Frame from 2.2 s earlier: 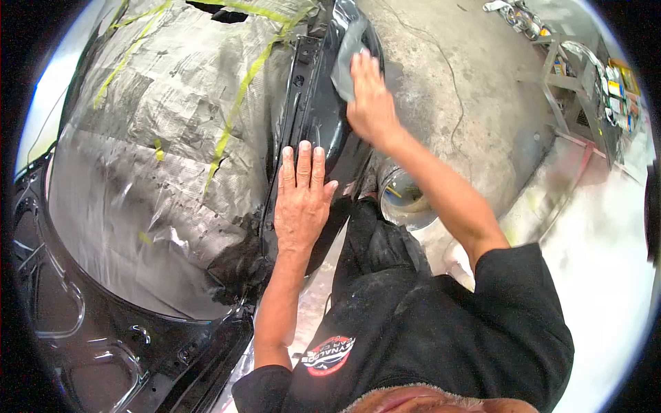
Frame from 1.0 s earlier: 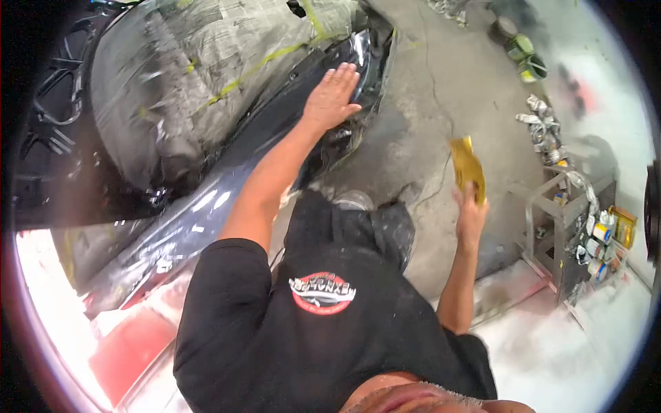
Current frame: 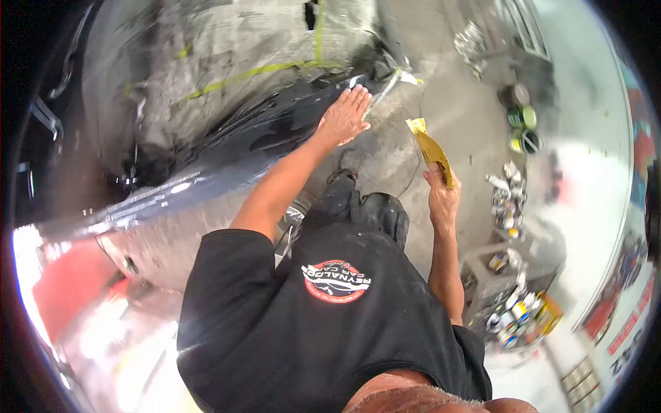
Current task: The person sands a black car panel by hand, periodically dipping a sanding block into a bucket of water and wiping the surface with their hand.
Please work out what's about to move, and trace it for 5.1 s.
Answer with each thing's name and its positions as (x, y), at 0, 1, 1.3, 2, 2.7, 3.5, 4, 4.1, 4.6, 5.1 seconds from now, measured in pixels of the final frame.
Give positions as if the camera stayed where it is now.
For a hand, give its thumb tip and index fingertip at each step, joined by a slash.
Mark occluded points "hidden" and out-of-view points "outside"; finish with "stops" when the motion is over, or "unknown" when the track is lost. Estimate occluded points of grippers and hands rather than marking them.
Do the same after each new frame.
grey sandpaper sheet with yellow backing: (432, 152) (364, 129) (347, 163) (339, 220) (329, 237) (310, 170) (331, 96) (299, 108) (280, 127) (260, 152)
left hand: (368, 125)/(369, 96) (343, 156)/(334, 151) (352, 183)/(337, 171) (361, 247)/(343, 241) (344, 246)/(316, 245) (320, 174)/(304, 176) (342, 102)/(319, 105) (311, 112)/(289, 120) (292, 129)/(266, 138) (263, 154)/(247, 160)
right hand: (433, 163)/(429, 160) (384, 128)/(366, 113) (370, 160)/(351, 149) (344, 213)/(334, 210) (330, 239)/(323, 236) (341, 75)/(344, 81) (305, 68)/(304, 70) (309, 67)/(308, 70) (296, 81)/(297, 83) (274, 126)/(254, 112)

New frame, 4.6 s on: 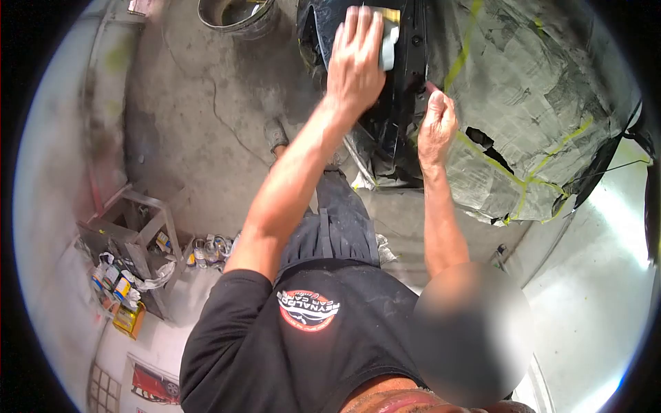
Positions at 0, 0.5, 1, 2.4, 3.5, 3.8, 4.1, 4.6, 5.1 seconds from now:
grey sandpaper sheet with yellow backing: (386, 38) outside outside outside hidden outside hidden outside outside
left hand: (372, 50)/(382, 15) outside outside outside unknown
right hand: (435, 92)/(427, 89) (393, 32)/(425, 23) (394, 32)/(420, 22) (397, 31)/(418, 22) (396, 31)/(421, 26) (395, 29)/(419, 23) (393, 28)/(420, 23) (394, 25)/(420, 22) (396, 31)/(420, 25)

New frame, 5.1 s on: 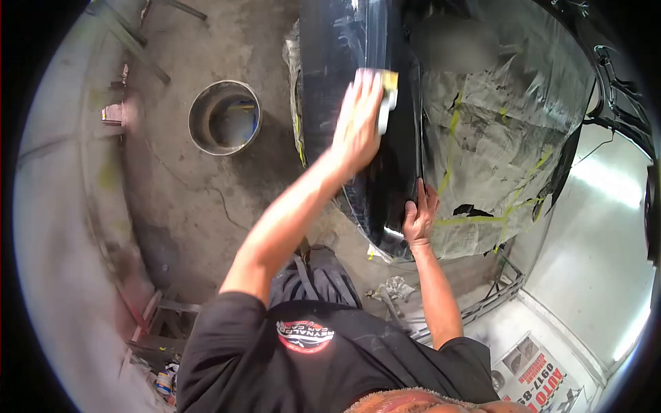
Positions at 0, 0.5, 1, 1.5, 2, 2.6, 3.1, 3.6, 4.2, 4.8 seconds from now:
grey sandpaper sheet with yellow backing: (386, 99) (374, 179) (351, 175) (332, 130) (328, 81) (308, 77) (304, 73) (301, 84) (304, 91) (308, 54)
left hand: (371, 113)/(377, 79) (363, 194)/(362, 164) (352, 182)/(340, 164) (333, 142)/(327, 126) (326, 96)/(323, 79) (314, 94)/(307, 80) (306, 89)/(301, 74) (303, 96)/(297, 84) (305, 103)/(299, 86) (307, 62)/(304, 43)
right hand: (408, 201)/(420, 181) (408, 202)/(419, 180) (407, 201)/(417, 179) (392, 170)/(414, 137) (370, 93)/(403, 59) stops

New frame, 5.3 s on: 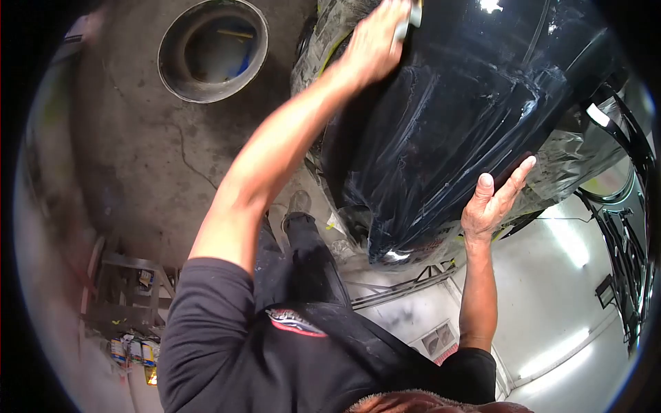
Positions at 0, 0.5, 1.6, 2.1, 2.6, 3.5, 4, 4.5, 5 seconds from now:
grey sandpaper sheet with yellow backing: (410, 18) hidden (429, 60) (443, 38) (415, 57) (336, 190) (339, 167) (339, 126) (329, 142)
left hand: (400, 24)/(412, 5) outside (413, 79)/(430, 44) (451, 24)/(464, 23) (406, 67)/(413, 53) (336, 203)/(331, 185) (341, 178)/(331, 160) (339, 139)/(335, 118) (325, 158)/(326, 139)

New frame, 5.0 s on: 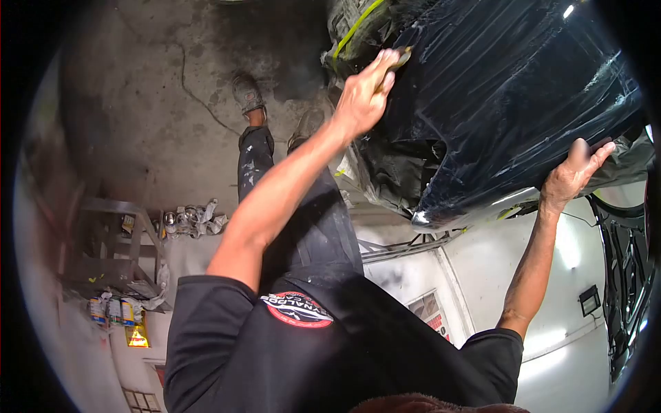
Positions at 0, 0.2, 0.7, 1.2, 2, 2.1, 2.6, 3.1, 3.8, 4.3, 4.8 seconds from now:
grey sandpaper sheet with yellow backing: (401, 58) (441, 25) (464, 5) (462, 12) (458, 22) (463, 21) (486, 18) (508, 16) (460, 190) (419, 132) (419, 133)
left hand: (391, 75)/(396, 54) (428, 45)/(433, 21) (449, 25)/(457, 10) unknown

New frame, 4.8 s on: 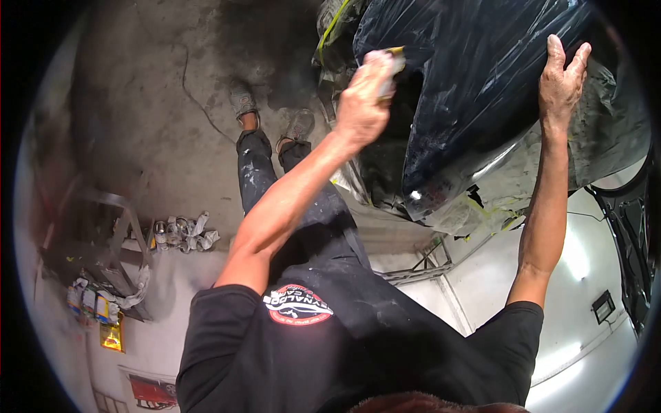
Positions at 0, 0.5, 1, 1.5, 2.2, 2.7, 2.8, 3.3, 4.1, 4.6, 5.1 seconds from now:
grey sandpaper sheet with yellow backing: (393, 68) (450, 103) (444, 145) (435, 160) (455, 132) (477, 134) (439, 166) (437, 167) (548, 65) (525, 69) hidden
left hand: (394, 86)/(399, 57) (427, 128)/(446, 91) (425, 155)/(446, 121) (414, 158)/(442, 127) (430, 146)/(456, 119) (452, 138)/(482, 117) (425, 158)/(452, 139) (425, 157)/(452, 138) (524, 73)/(553, 61) (503, 71)/(538, 54) unknown
right hand: (552, 36)/(585, 47) (551, 36)/(585, 44) (556, 40)/(589, 47) (554, 38)/(589, 47) (557, 51)/(552, 25) (553, 38)/(589, 48) (556, 39)/(592, 50) (554, 39)/(589, 50) (568, 48)/(589, 54) (578, 54)/(599, 63) (575, 48)/(591, 60)

